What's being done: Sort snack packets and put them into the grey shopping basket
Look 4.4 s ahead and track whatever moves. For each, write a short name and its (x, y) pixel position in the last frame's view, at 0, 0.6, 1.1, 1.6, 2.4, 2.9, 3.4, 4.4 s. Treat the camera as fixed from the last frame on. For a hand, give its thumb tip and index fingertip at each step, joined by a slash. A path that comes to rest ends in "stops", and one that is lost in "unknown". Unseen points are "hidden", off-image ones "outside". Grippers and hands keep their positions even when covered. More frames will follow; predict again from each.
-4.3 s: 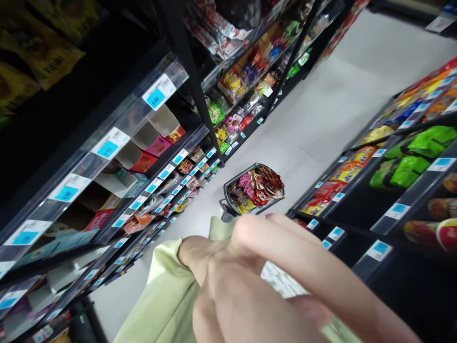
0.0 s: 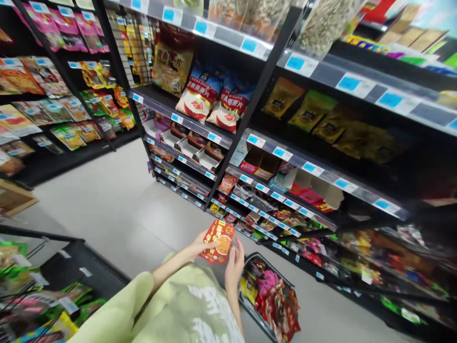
red snack packets: (218, 242) (210, 237) (218, 238) (220, 241) (232, 246) (261, 264) (307, 287) (345, 197)
left hand: (217, 246)/(218, 232) (211, 229)/(212, 229) (220, 234)/(219, 237) (222, 238)/(221, 241) (232, 248)/(228, 236) (265, 263)/(261, 246) (306, 291)/(303, 280) (349, 191)/(345, 187)
right hand: (231, 248)/(234, 239) (250, 259)/(249, 259) (230, 245)/(224, 242) (222, 247)/(224, 244) (238, 252)/(234, 253) (267, 267)/(262, 264) (313, 289)/(307, 288) (323, 296)/(315, 291)

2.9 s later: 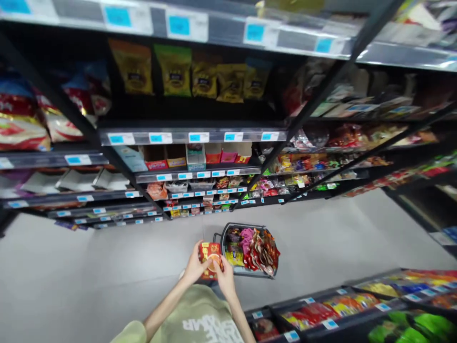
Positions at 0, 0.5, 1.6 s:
red snack packets: (210, 260) (251, 249) (248, 148)
left hand: (211, 258)/(205, 241) (250, 254)/(248, 244) (247, 142)/(244, 139)
right hand: (215, 259)/(213, 257) (254, 248)/(251, 249) (270, 239)/(266, 238)

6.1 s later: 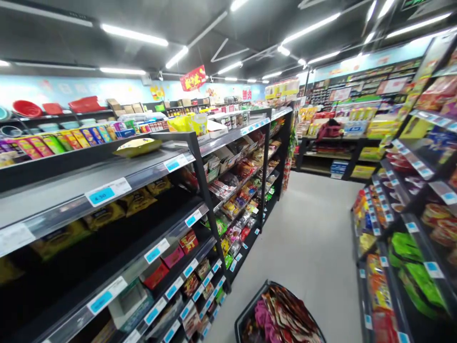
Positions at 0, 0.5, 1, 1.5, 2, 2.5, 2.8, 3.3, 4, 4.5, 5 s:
white and red snack packets: hidden hidden outside (288, 339) outside (287, 341) outside outside outside outside outside

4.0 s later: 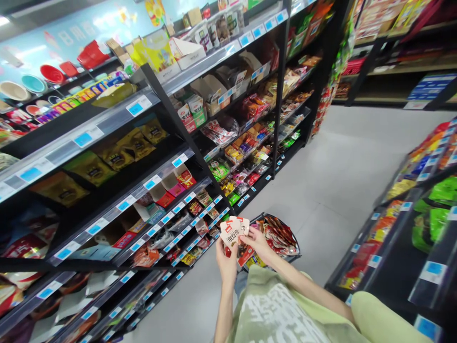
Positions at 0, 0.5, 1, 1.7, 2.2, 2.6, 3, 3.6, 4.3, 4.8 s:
white and red snack packets: (235, 236) (235, 236) (228, 237) (228, 239) (229, 233) (231, 231) (228, 233) (228, 227) (209, 217) (202, 225)
left hand: (235, 242)/(225, 235) (232, 242)/(221, 236) (230, 241)/(221, 239) (215, 237)/(216, 238) (226, 240)/(227, 242) (234, 236)/(225, 225) (232, 237)/(224, 232) (224, 233)/(220, 223) (197, 218)/(202, 215) (189, 229)/(196, 226)
right hand: (241, 237)/(239, 227) (244, 229)/(241, 227) (236, 237)/(234, 230) (239, 231)/(237, 226) (234, 233)/(233, 228) (236, 232)/(234, 225) (237, 226)/(232, 222) (226, 221)/(227, 218) (200, 219)/(211, 207) (194, 226)/(206, 215)

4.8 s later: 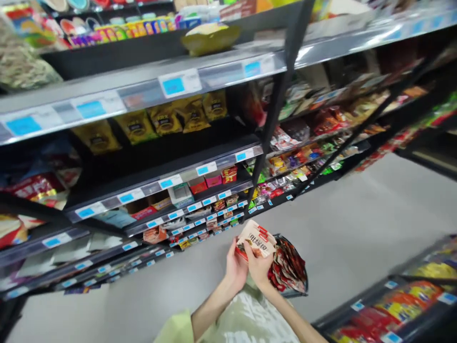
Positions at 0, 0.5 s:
white and red snack packets: (255, 243) (235, 249)
left hand: (236, 239)/(241, 238) (226, 253)/(223, 251)
right hand: (247, 241)/(262, 232) (236, 253)/(240, 238)

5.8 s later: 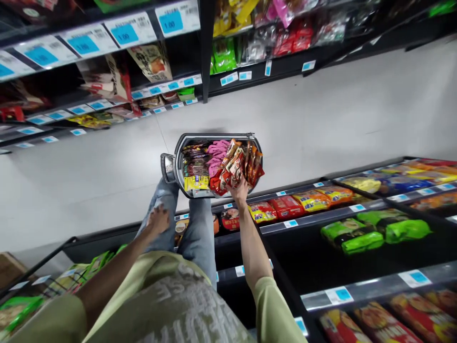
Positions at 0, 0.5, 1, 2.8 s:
right hand: (230, 185)/(242, 175) (232, 177)/(242, 174) (237, 178)/(240, 175) unknown

